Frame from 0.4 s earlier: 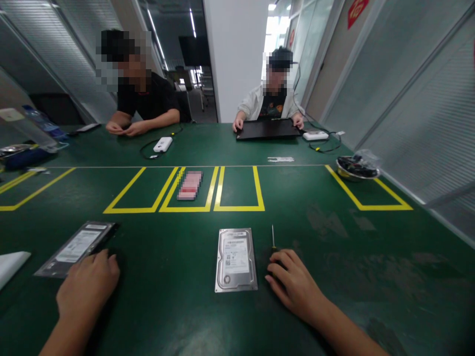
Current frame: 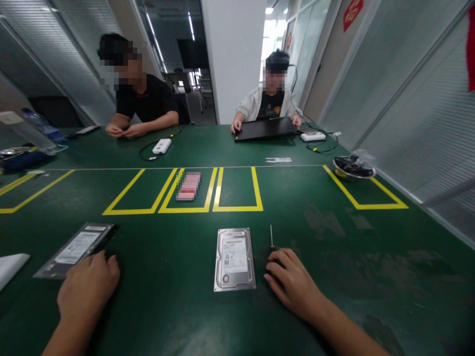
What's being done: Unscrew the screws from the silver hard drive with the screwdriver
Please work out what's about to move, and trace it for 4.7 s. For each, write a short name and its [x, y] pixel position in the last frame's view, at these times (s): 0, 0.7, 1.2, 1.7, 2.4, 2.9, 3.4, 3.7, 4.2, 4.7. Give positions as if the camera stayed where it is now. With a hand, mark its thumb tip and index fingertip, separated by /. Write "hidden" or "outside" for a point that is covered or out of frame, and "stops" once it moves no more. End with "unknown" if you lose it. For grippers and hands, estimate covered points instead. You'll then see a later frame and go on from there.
left hand: [117, 257]/[107, 260] [109, 260]/[107, 257] [184, 236]/[180, 231] [204, 232]/[201, 226] [204, 226]/[204, 226] [201, 225]/[204, 232] [207, 230]/[204, 229] [209, 229]/[205, 229] [211, 231]/[210, 225] [212, 232]/[212, 230]
right hand: [270, 274]/[267, 272] [269, 277]/[266, 274] [265, 276]/[263, 270] [232, 275]/[231, 264] [223, 297]/[225, 268] stops

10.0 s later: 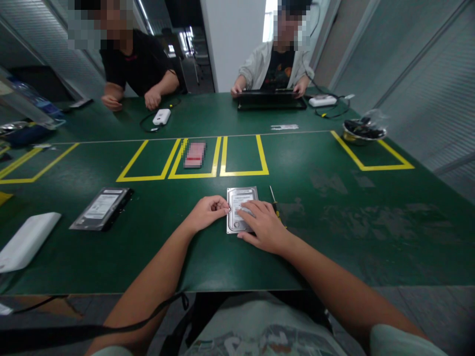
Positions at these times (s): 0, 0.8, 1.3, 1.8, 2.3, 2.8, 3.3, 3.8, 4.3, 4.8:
black and yellow screwdriver: [275, 204] [275, 204] [275, 204] [275, 204] [274, 197] [275, 202] [265, 181] [235, 184] [233, 185] [231, 185]
right hand: [240, 235]/[237, 213] [240, 235]/[237, 213] [240, 235]/[237, 213] [240, 236]/[236, 214] [266, 208]/[267, 203] [280, 217]/[277, 208] [268, 177]/[268, 166] [232, 180]/[232, 172] [231, 182]/[230, 176] [227, 186]/[226, 176]

